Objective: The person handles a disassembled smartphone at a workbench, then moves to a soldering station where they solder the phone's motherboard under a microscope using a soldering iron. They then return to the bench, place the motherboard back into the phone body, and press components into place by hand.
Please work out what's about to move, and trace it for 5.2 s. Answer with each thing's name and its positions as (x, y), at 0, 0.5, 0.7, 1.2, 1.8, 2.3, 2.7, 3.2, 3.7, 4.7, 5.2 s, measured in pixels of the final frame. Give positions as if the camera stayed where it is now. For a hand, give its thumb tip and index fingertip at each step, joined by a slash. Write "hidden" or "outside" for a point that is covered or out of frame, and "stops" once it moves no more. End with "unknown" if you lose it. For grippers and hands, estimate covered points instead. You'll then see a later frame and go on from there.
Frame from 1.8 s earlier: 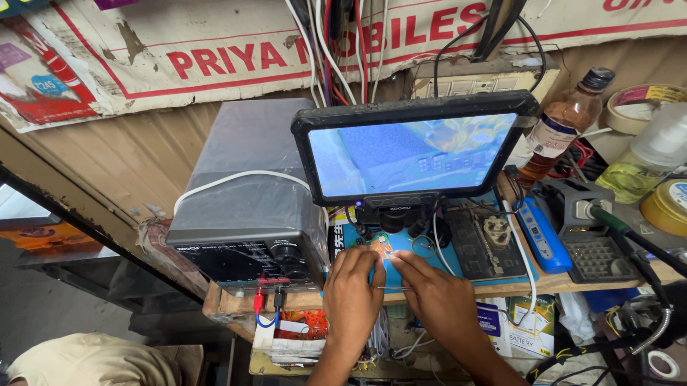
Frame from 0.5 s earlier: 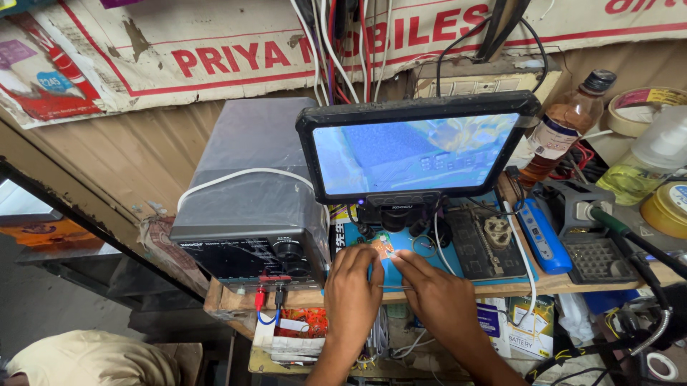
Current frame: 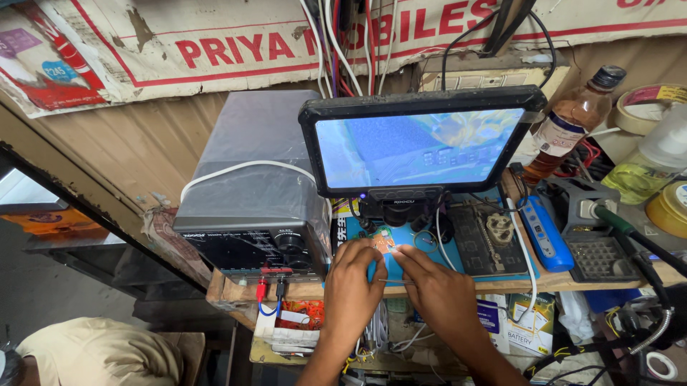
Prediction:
green and copper phone motherboard: (379, 242) (379, 241) (379, 241) (379, 241) (380, 242) (380, 242) (379, 242) (378, 246) (378, 242) outside outside
thin metal tweezers: (394, 282) (394, 282) (394, 282) (394, 282) (394, 282) (394, 282) (394, 282) (434, 284) (500, 274) hidden hidden
left hand: (380, 264)/(377, 258) (381, 264)/(377, 258) (382, 265)/(378, 258) (383, 266)/(380, 257) (382, 266)/(380, 257) (378, 258)/(374, 252) (374, 253)/(371, 248) (379, 270)/(368, 242) (374, 262)/(371, 240) outside outside
right hand: (406, 277)/(396, 254) (406, 275)/(397, 254) (406, 275)/(396, 253) (405, 276)/(396, 254) (406, 277)/(396, 254) (406, 276)/(396, 254) (405, 276)/(395, 254) (444, 299)/(440, 278) (506, 288)/(513, 273) outside/(360, 372) outside

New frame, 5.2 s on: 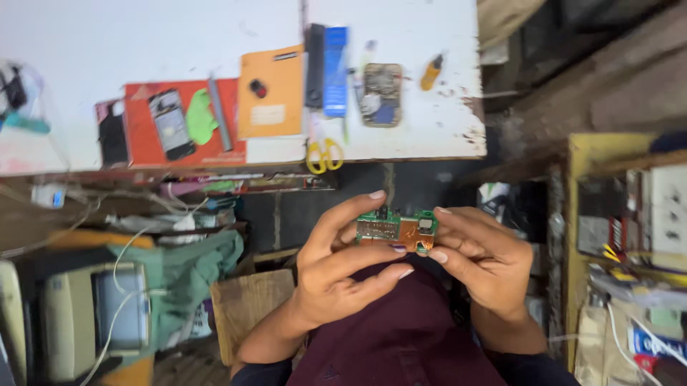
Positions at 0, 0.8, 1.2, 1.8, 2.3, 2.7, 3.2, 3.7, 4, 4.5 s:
green and copper phone motherboard: (396, 231) (327, 247) (323, 242) (321, 243) (322, 248) (319, 219) (302, 197) (271, 137) (254, 132) (195, 129)
left hand: (406, 268)/(396, 247) (327, 274)/(315, 262) (321, 271)/(312, 257) (318, 268)/(308, 255) (318, 269)/(303, 258) (313, 240)/(308, 228) (280, 215)/(273, 207) (254, 168)/(249, 160) (236, 166)/(233, 162) (168, 163)/(167, 158)
right hand: (436, 253)/(445, 211) (378, 262)/(377, 219) (371, 264)/(372, 215) (369, 261)/(371, 217) (375, 258)/(374, 222) (358, 234)/(354, 198) (337, 207)/(331, 180) (300, 142)/(293, 117) (282, 137)/(273, 112) (215, 136)/(212, 111)

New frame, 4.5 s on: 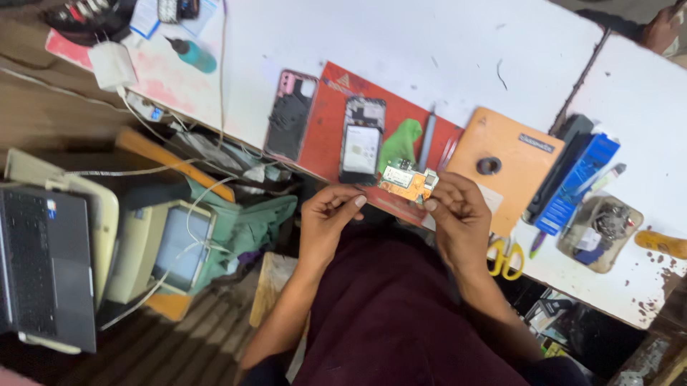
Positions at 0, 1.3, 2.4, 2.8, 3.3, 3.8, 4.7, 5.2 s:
green and copper phone motherboard: (408, 180) (380, 174) (386, 156) (390, 158) (391, 159) (381, 152) (395, 118) (376, 110)
left hand: (361, 199)/(361, 193) (361, 182)/(361, 166) (366, 162)/(367, 144) (371, 165)/(371, 147) (373, 166)/(372, 150) (353, 149)/(353, 133) (335, 112)/(338, 101) (356, 105)/(356, 93)
right hand: (429, 203)/(441, 175) (414, 184)/(415, 161) (421, 168)/(419, 155) (415, 165)/(421, 157) (412, 168)/(420, 158) (403, 156)/(402, 136) (408, 131)/(411, 122) (391, 111)/(387, 97)

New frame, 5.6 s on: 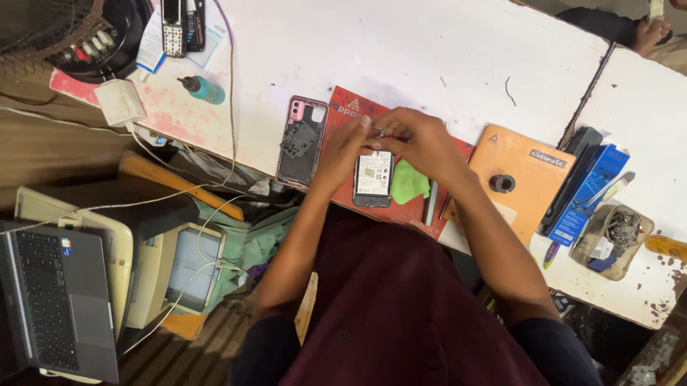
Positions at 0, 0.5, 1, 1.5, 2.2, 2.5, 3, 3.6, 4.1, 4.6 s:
left hand: (371, 116)/(382, 116) (354, 119)/(367, 112) (355, 120)/(367, 114) (367, 113)/(376, 113) (382, 125)/(377, 109) (375, 125)/(373, 113) (375, 127)/(374, 118) (369, 136)/(371, 117) (369, 140)/(371, 120) (362, 134)/(369, 116)
right hand: (378, 143)/(381, 127) (411, 130)/(410, 120) (408, 162)/(414, 142) (418, 144)/(418, 131) (397, 127)/(394, 109) (393, 130)/(390, 117) (393, 133)/(392, 123) (393, 134)/(392, 124) (391, 139)/(392, 126) (396, 132)/(397, 124)

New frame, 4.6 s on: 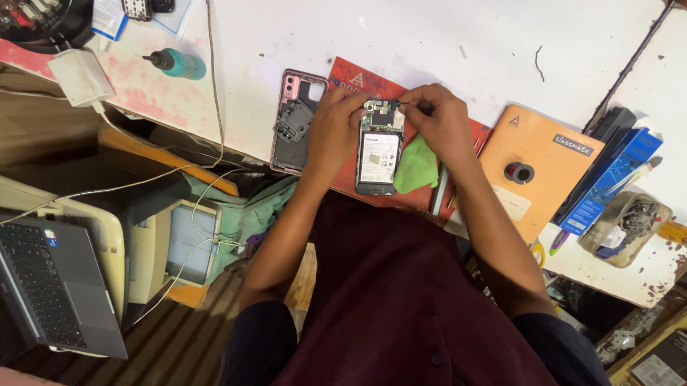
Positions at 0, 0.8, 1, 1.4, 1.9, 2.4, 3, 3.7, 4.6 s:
green and copper phone motherboard: (383, 115) (383, 115) (384, 115) (383, 115) (384, 116) (383, 115) (390, 123) (411, 193) (415, 243)
open phone body with white battery: (380, 150) (380, 150) (380, 150) (380, 150) (380, 150) (380, 149) (385, 154) (409, 229) (411, 275)
left hand: (363, 109)/(372, 89) (369, 119)/(372, 105) (369, 123)/(374, 97) (369, 122)/(375, 96) (373, 123)/(375, 95) (371, 120)/(361, 103) (378, 128)/(366, 106) (392, 204)/(397, 171) (402, 262)/(401, 226)
right hand: (402, 106)/(403, 98) (396, 108)/(401, 99) (396, 109)/(397, 95) (395, 109)/(395, 96) (396, 111)/(394, 96) (399, 113)/(401, 96) (404, 126)/(407, 104) (434, 196)/(437, 175) (420, 259)/(440, 226)

